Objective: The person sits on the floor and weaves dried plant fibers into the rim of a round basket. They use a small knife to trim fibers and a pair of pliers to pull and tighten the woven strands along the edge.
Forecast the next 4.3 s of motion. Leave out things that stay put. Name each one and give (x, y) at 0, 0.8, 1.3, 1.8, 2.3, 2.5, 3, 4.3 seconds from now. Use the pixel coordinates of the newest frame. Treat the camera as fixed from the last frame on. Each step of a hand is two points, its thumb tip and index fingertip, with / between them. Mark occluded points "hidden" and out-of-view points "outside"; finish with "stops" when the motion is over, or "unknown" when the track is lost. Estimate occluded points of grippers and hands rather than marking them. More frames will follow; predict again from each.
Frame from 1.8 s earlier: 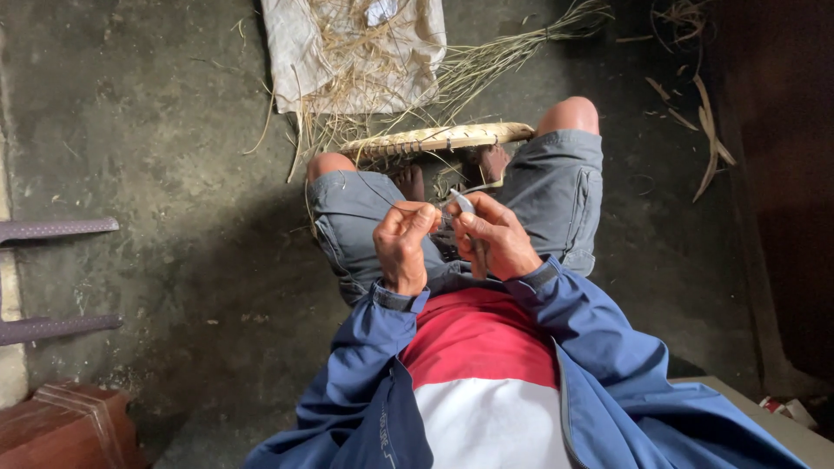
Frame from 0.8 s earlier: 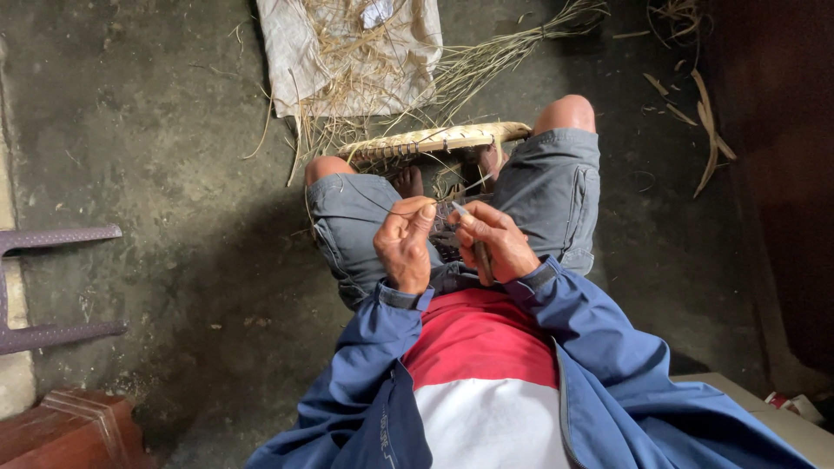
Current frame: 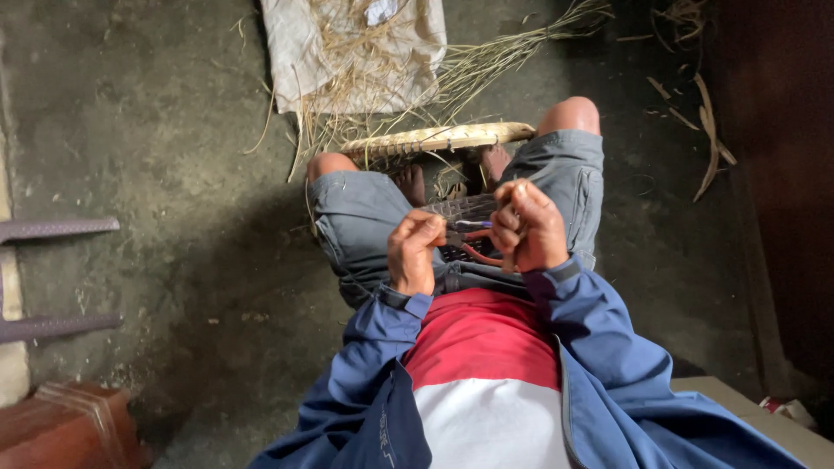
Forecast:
small wooden-handled knife: (513, 224) (492, 249) (511, 249) (577, 237) (504, 253) (501, 251) (631, 216) (500, 248)
long thin plant fiber strip: (456, 212) (465, 198) (487, 207) (487, 202) (483, 210) (483, 219) (466, 226) (473, 235)
left hand: (437, 218)/(439, 221) (459, 204)/(457, 202) (490, 214)/(489, 214) (475, 213)/(476, 213) (478, 214)/(481, 214) (483, 221)/(485, 223) (462, 227)/(468, 228) (480, 235)/(483, 242)
right hand: (515, 189)/(499, 191) (483, 224)/(472, 197) (504, 225)/(494, 202) (573, 214)/(569, 185) (498, 228)/(493, 206) (496, 226)/(492, 213) (632, 189)/(630, 174) (484, 239)/(480, 224)

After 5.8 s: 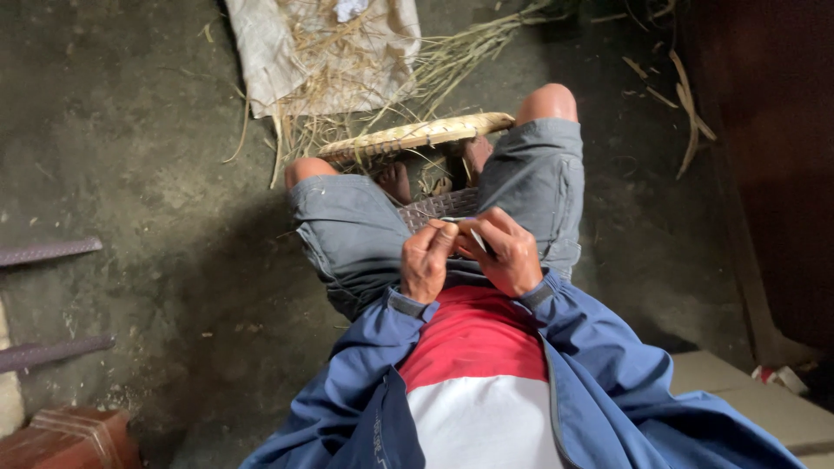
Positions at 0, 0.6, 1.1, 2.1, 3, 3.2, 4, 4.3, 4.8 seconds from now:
small wooden-handled knife: (485, 248) (573, 233) (669, 221) (770, 234) (516, 236) (513, 240) (632, 233) (660, 236) (667, 239)
long thin plant fiber strip: (453, 224) (397, 210) (410, 207) (363, 208) (433, 210) (437, 212) (454, 206) (471, 207) (472, 214)
left hand: (452, 225)/(459, 236) (373, 198)/(379, 200) (325, 195)/(333, 198) (273, 194)/(279, 195) (393, 189)/(399, 194) (389, 187)/(396, 193) (343, 187)/(346, 186) (341, 184)/(346, 185) (342, 185)/(346, 173)
right hand: (459, 235)/(456, 228) (535, 235)/(540, 231) (631, 227)/(635, 227) (754, 215)/(774, 234) (482, 231)/(486, 230) (485, 232)/(487, 231) (602, 226)/(604, 230) (634, 235)/(632, 237) (646, 242)/(643, 241)

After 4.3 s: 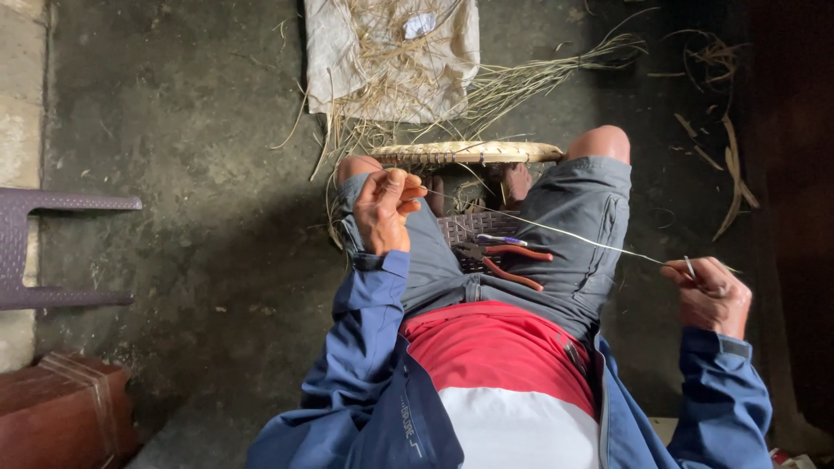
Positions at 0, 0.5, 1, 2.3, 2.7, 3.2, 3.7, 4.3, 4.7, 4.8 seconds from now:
small wooden-handled knife: (696, 276) (702, 281) (707, 275) (529, 247) (523, 250) (524, 249) (523, 252) (527, 250) stops
long thin plant fiber strip: (515, 216) (514, 224) (478, 256) (498, 289) (496, 290) (498, 294) stops
left hand: (399, 172)/(402, 174) (400, 173)/(403, 164) (430, 188)/(432, 176) (501, 240)/(503, 226) (502, 248)/(504, 232) (502, 249)/(506, 238) stops
right hand: (670, 272)/(667, 273) (679, 281)/(677, 280) (692, 268)/(697, 235) (526, 243)/(517, 231) (521, 247)/(512, 226) (524, 245)/(513, 230) (521, 246)/(511, 232) (527, 246)/(515, 231) (530, 246)/(518, 232) (537, 240)/(523, 226)

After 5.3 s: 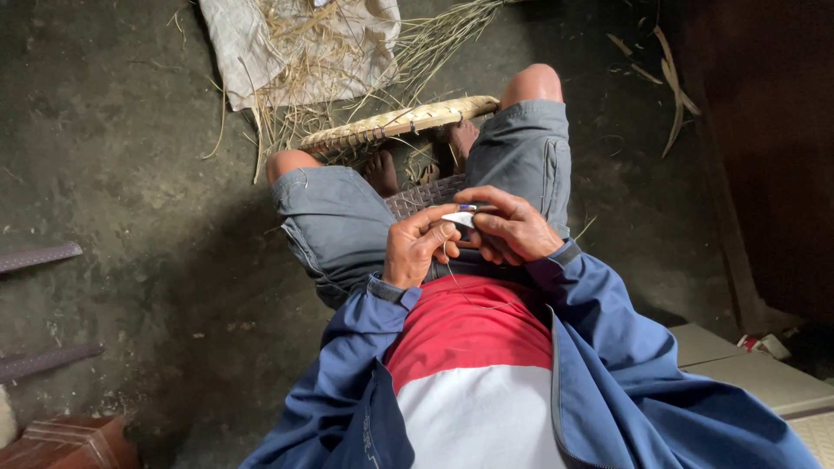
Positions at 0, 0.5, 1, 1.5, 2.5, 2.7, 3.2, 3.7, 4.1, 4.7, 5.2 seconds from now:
small wooden-handled knife: (480, 225) (480, 227) (484, 227) (490, 228) (474, 221) (473, 224) (473, 224) (474, 227) (475, 226) (481, 219) (525, 192)
long thin plant fiber strip: (452, 275) (455, 280) (457, 287) (463, 297) (462, 286) (464, 292) (464, 292) (464, 291) (464, 291) (463, 292) (464, 273)
left hand: (453, 225)/(453, 207) (455, 226)/(458, 210) (458, 229)/(460, 213) (460, 233)/(463, 220) (452, 223)/(452, 209) (453, 226)/(454, 211) (455, 227)/(454, 213) (455, 226)/(456, 215) (454, 226)/(457, 218) (456, 232)/(457, 218) (430, 223)/(430, 209)
right hand: (477, 218)/(460, 199) (477, 220)/(466, 207) (481, 220)/(469, 211) (486, 222)/(473, 216) (473, 217)/(459, 196) (471, 218)/(457, 203) (470, 218)/(458, 208) (471, 219)/(459, 209) (473, 216)/(461, 210) (481, 209)/(468, 202) (519, 182)/(509, 167)

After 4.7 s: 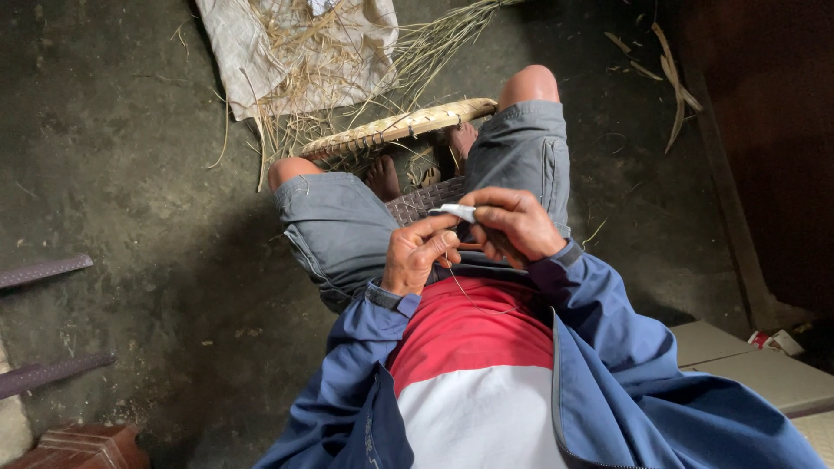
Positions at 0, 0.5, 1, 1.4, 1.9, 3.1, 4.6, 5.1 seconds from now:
small wooden-handled knife: (480, 220) (523, 192) (533, 197) (491, 174) hidden hidden hidden hidden
long thin plant fiber strip: (464, 293) (464, 274) (452, 264) (408, 249) (390, 237) (390, 243) (383, 220) (385, 242)
left hand: (455, 233)/(456, 219) (430, 225)/(429, 211) (397, 219)/(386, 198) (352, 211)/(336, 194) (320, 197)/(316, 192) (320, 194)/(319, 190) (340, 179)/(339, 171) (342, 178)/(342, 175)
right hand: (479, 210)/(466, 203) (517, 182)/(507, 168) (525, 183)/(520, 168) (481, 183)/(471, 158) (437, 219)/(426, 210) (434, 240)/(432, 231) (437, 247)/(438, 245) (440, 214)/(443, 212)

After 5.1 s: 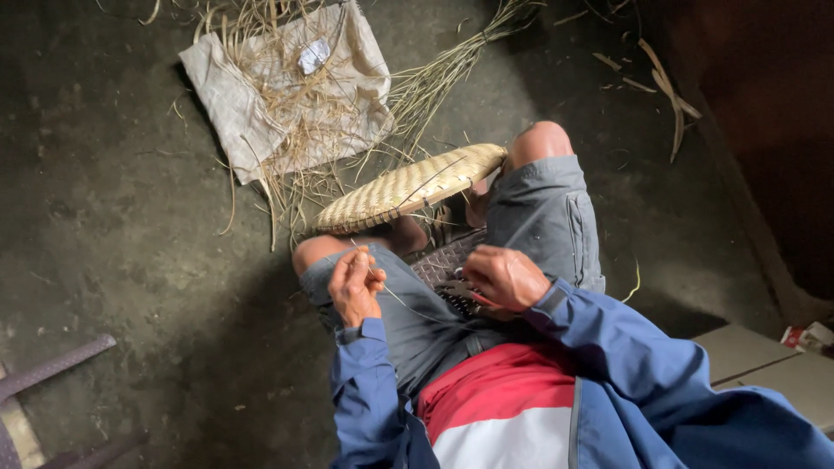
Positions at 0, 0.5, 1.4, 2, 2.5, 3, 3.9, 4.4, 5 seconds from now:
long thin plant fiber strip: (414, 310) (428, 336) (421, 334) (424, 330) (425, 333) (424, 332) (430, 327) stops
purple and white pen-like tool: (469, 271) (469, 271) (469, 271) (469, 271) (469, 271) (469, 271) (469, 271) (467, 290) (435, 205)
round woven basket: (410, 188) (407, 205) stops
left hand: (362, 253)/(362, 248) (370, 241)/(368, 235) (380, 243)/(379, 239) (376, 241)/(381, 247) (379, 240)/(382, 247) (382, 240)/(382, 248) (385, 236)/(387, 241) stops
right hand: (468, 277)/(471, 275) (425, 218)/(424, 204) (390, 198)/(393, 198) (392, 200)/(394, 198) (391, 200)/(394, 199) (390, 198)/(393, 198) (396, 203)/(392, 193) (448, 293)/(463, 285) (438, 212)/(430, 221)

